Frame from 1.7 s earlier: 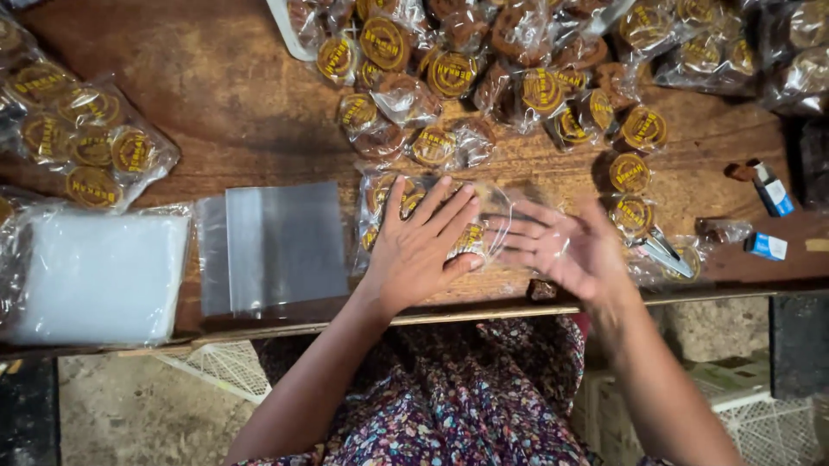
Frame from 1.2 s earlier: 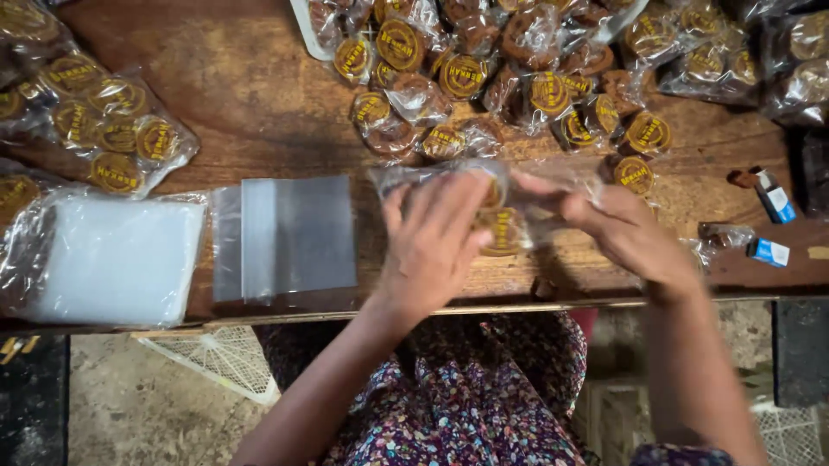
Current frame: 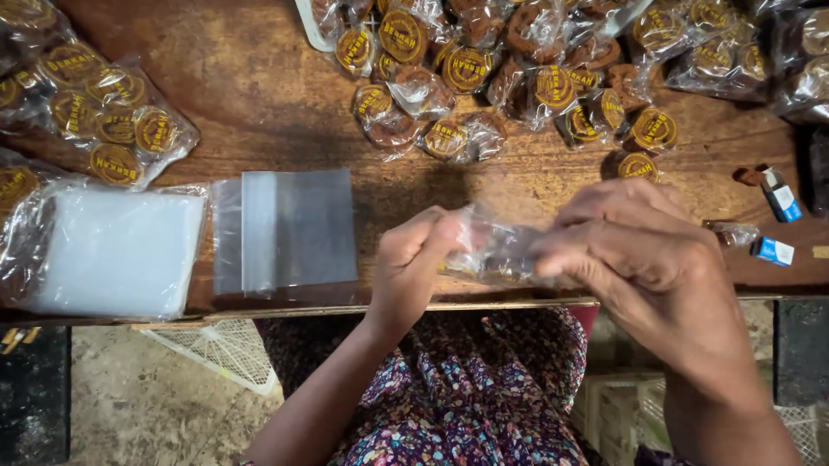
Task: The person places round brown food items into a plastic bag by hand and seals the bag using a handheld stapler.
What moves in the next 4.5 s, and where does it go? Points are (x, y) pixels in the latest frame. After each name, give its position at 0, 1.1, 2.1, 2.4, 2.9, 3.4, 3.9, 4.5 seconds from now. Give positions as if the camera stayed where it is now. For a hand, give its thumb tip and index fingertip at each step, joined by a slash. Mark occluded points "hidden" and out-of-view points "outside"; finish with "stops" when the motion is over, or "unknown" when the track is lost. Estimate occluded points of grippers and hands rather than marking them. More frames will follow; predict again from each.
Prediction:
clear plastic bag of round brown pieces: (499, 249) (505, 268) (513, 244) (496, 246) (491, 264) (509, 247) (497, 238) (536, 265)
small metal stapler: (668, 247) (668, 247) (668, 247) (668, 247) (668, 247) (668, 247) (713, 216) (605, 270)
left hand: (458, 229)/(470, 244) (509, 271)/(496, 264) (500, 267)/(487, 275) (492, 255)/(488, 235) (479, 247)/(474, 265) (486, 269)/(477, 267) (490, 229)/(487, 222) (557, 283)/(550, 281)
right hand: (554, 267)/(535, 260) (517, 256)/(512, 254) (555, 212)/(555, 241) (533, 267)/(523, 247) (497, 302)/(493, 254) (593, 268)/(573, 220) (693, 231)/(713, 218) (591, 281)/(581, 261)

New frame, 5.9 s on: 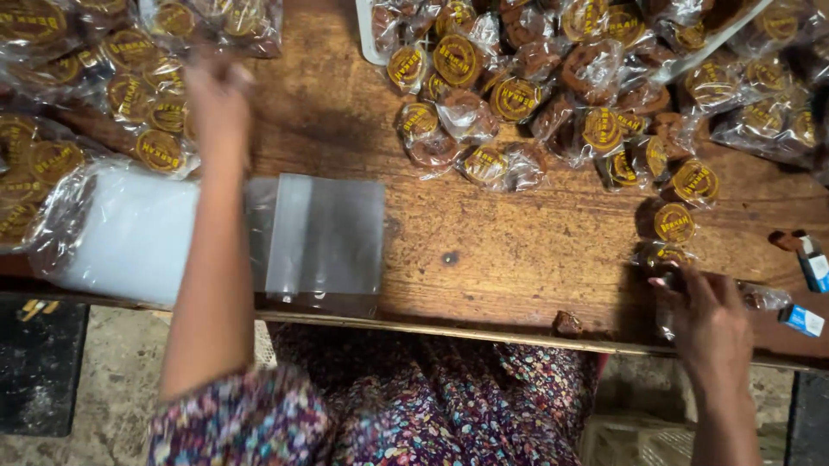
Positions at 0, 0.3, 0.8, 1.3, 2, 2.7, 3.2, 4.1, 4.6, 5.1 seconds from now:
clear plastic bag of round brown pieces: (214, 26) (221, 6) stops
small metal stapler: (686, 274) (704, 280) (735, 290) stops
clear plastic bag: (325, 237) (335, 228) (342, 229) (345, 228) (176, 212) (474, 220) (493, 225) stops
wrapped round brown piece with yellow label: (487, 166) (487, 166) (486, 158) (538, 166) (574, 248) (518, 277) (520, 257) (516, 245) (518, 243) (515, 238)
wrapped round brown piece with yellow label: (696, 183) (696, 183) (696, 183) (696, 183) (696, 183) (696, 183) (696, 183) (695, 145) (688, 198) (673, 190)
wrapped round brown piece with yellow label: (619, 170) (619, 170) (619, 170) (619, 170) (619, 170) (619, 170) (619, 170) (615, 176) (592, 186) (592, 186)
wrapped round brown piece with yellow label: (650, 155) (650, 155) (650, 155) (650, 155) (650, 155) (650, 155) (650, 155) (648, 174) (610, 223) (610, 223)
wrapped round brown piece with yellow label: (674, 223) (674, 223) (674, 223) (674, 223) (674, 223) (674, 223) (674, 223) (686, 237) (683, 272) (683, 272)
wrapped round brown piece with yellow label: (667, 259) (667, 259) (667, 259) (667, 259) (667, 259) (667, 259) (667, 259) (682, 285) (677, 315) (677, 315)
left hand: (247, 78)/(218, 65) (373, 249)/(347, 247) (351, 250)/(349, 244) (351, 242)/(341, 239) (158, 233)/(117, 180) (479, 298)/(512, 232) (487, 292)/(513, 253) (480, 285)/(507, 250) (476, 282)/(511, 248) (487, 289)/(515, 247)
right hand: (669, 291)/(682, 262) (691, 264)/(726, 240) (484, 171)/(506, 144) (538, 175)/(551, 147) (578, 274)/(572, 214) (520, 279)/(512, 256) (509, 265)/(513, 244) (657, 154)/(659, 145) (687, 219)/(693, 191) (651, 215)/(677, 171)

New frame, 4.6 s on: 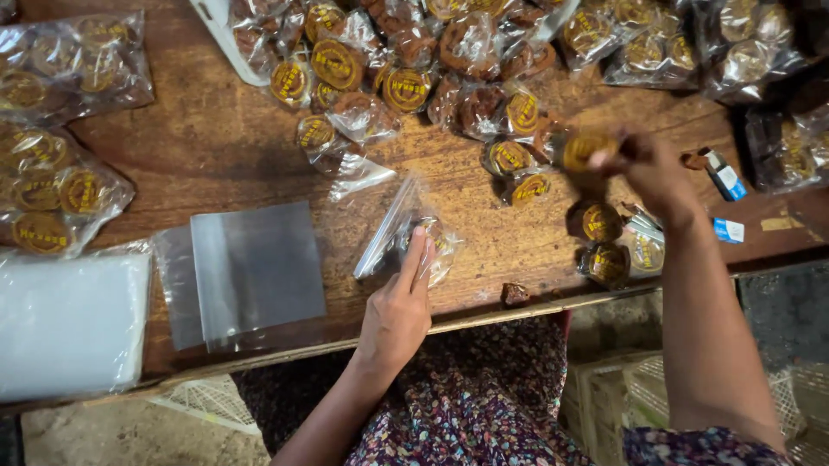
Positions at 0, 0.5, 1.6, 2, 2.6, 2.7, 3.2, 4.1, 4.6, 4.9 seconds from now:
clear plastic bag: (402, 233) (396, 230) (406, 221) (429, 248) (456, 240) (459, 240) (445, 239) (439, 235) (436, 242) (441, 245)
wrapped round brown piece with yellow label: (431, 238) (420, 244) (398, 208) (384, 225) (410, 202) (408, 203) (413, 199) (424, 190) (390, 202) (390, 202)
wrapped round brown piece with yellow label: (587, 150) (564, 150) (389, 235) (364, 242) (394, 234) (392, 235) (392, 229) (379, 199) (367, 220) (367, 220)
left hand: (409, 284)/(430, 243) (420, 288)/(433, 241) (460, 323)/(487, 246) (502, 373)/(538, 325) (412, 185)/(394, 159) (408, 182)/(395, 162) (424, 194)/(416, 179) (450, 276)/(447, 284) (458, 307)/(452, 314) (409, 213)/(382, 177)
right hand: (594, 169)/(593, 141) (555, 176)/(570, 127) (405, 250)/(407, 225) (407, 247)/(414, 229) (428, 234)/(432, 220) (436, 221)/(443, 211) (438, 223)/(434, 194) (413, 227)/(416, 226) (431, 257)/(427, 254) (431, 264)/(436, 243)

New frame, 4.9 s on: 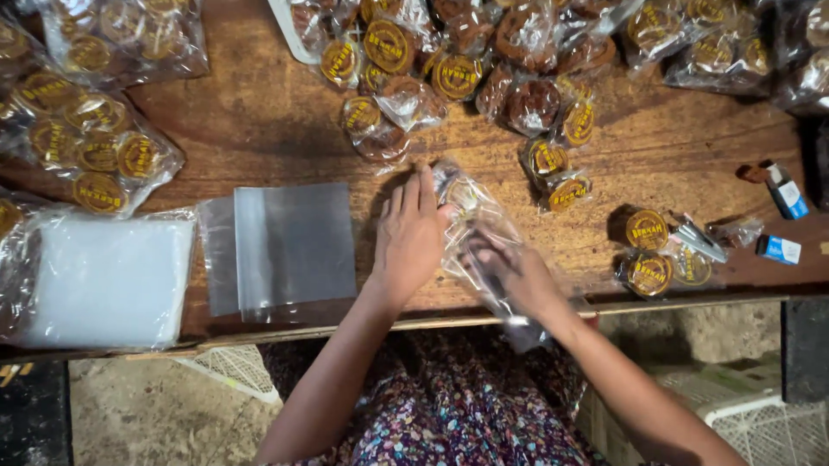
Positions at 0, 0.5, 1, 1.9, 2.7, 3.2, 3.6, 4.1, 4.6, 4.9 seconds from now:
clear plastic bag: (477, 243) (472, 233) (477, 232) (487, 219) (474, 241) (458, 241) (457, 241) (457, 235) (452, 235) (457, 243)
wrapped round brown piece with yellow label: (544, 158) (544, 158) (544, 158) (544, 158) (548, 169) (536, 220) (536, 222) (556, 353) (461, 267) (453, 229)
wrapped round brown piece with yellow label: (567, 192) (567, 192) (567, 192) (567, 192) (564, 221) (562, 239) hidden hidden hidden hidden
left hand: (448, 208)/(424, 170) (459, 191)/(444, 152) (466, 170)/(460, 176) (467, 173)/(464, 171) (507, 241)/(505, 202) (493, 315)/(503, 309) (517, 332)/(493, 312) (492, 335)/(508, 269) (502, 336)/(535, 290) (522, 364)/(565, 318)
right hand: (464, 261)/(470, 241) (466, 236)/(462, 199) (456, 216)/(451, 217) (576, 294)/(531, 261) (544, 184)/(559, 160) (568, 249)/(558, 225) (535, 230)/(531, 200) (576, 351)/(532, 301) (488, 255)/(482, 259) (455, 232)/(454, 231)

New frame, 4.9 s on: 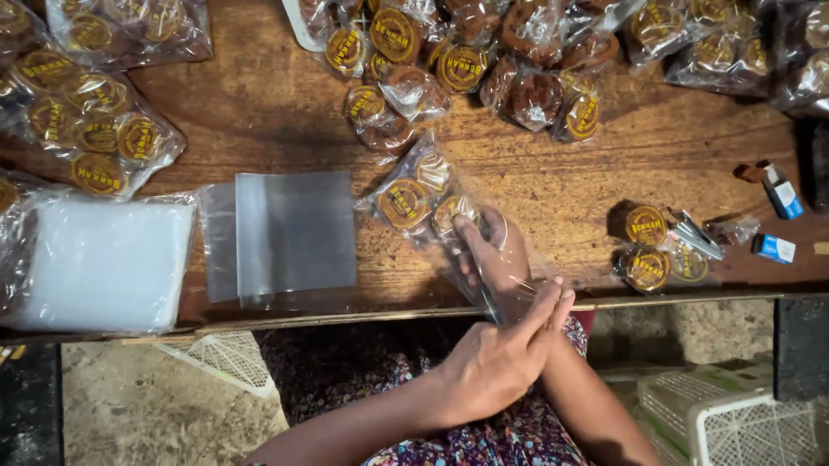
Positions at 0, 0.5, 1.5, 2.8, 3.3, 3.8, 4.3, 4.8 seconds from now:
clear plastic bag: (460, 230) (461, 228) (484, 233) (450, 198) (446, 207) (443, 204) (447, 210) (447, 213)
wrapped round brown piece with yellow label: (456, 216) hidden hidden (451, 194) stops
wrapped round brown piece with yellow label: (645, 225) (645, 225) hidden (545, 330) (539, 297) (461, 248) (452, 242) (452, 240)
wrapped round brown piece with yellow label: (580, 114) (580, 114) (531, 120) (596, 140) stops
left hand: (523, 351)/(567, 305) (475, 223)/(483, 182) (477, 226)/(482, 185) (505, 284)/(497, 258) (483, 308)/(507, 252) (479, 302)/(491, 253) (499, 315)/(517, 282) (449, 237)/(449, 189)
right hand: (458, 219)/(456, 219) (460, 239)/(463, 228) (525, 140)/(529, 97) (554, 332)/(509, 272) (535, 291)/(508, 272) (478, 262)/(478, 275) (470, 264)/(480, 216) (450, 265)/(465, 209)

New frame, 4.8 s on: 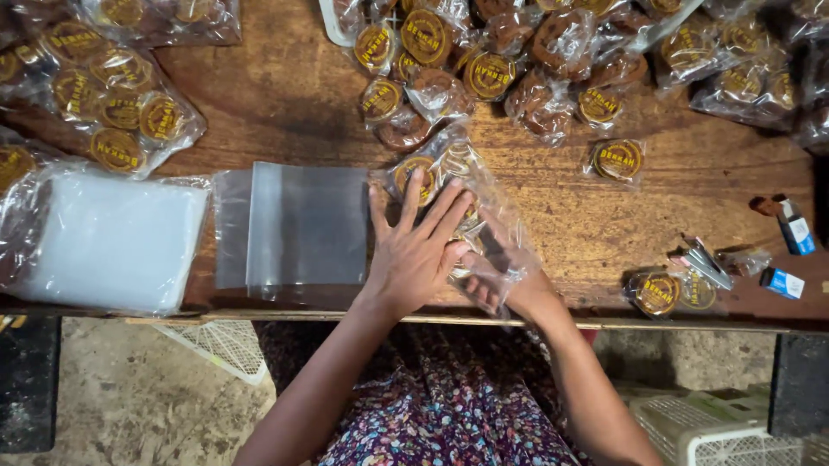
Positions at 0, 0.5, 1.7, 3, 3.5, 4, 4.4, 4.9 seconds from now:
clear plastic bag: (464, 220) (462, 219) (471, 217) (463, 215) (468, 214) (479, 221) (494, 222) (483, 212)
wrapped round brown piece with yellow label: (416, 180) (416, 180) (416, 180) (416, 180) (416, 180) (438, 192) stops
wrapped round brown piece with yellow label: (466, 207) (466, 207) (466, 207) (466, 207) (466, 207) (481, 203) (481, 200) (482, 196)
wrapped round brown piece with yellow label: (617, 160) (617, 160) (595, 147) (529, 313) (525, 275) (522, 240) (531, 224) hidden
left hand: (465, 245)/(469, 197) (466, 246)/(467, 196) (492, 216)/(486, 172) (489, 292)/(507, 275) (500, 296)/(535, 255) (538, 316)/(561, 270) (529, 231)/(516, 184) (563, 224)/(557, 227)
right hand: (462, 272)/(481, 217) (478, 273)/(480, 222) (585, 169)/(618, 134) (535, 310)/(516, 255) (510, 287)/(523, 251) (534, 265)/(523, 281) (530, 247)/(542, 232) (549, 240)/(547, 229)

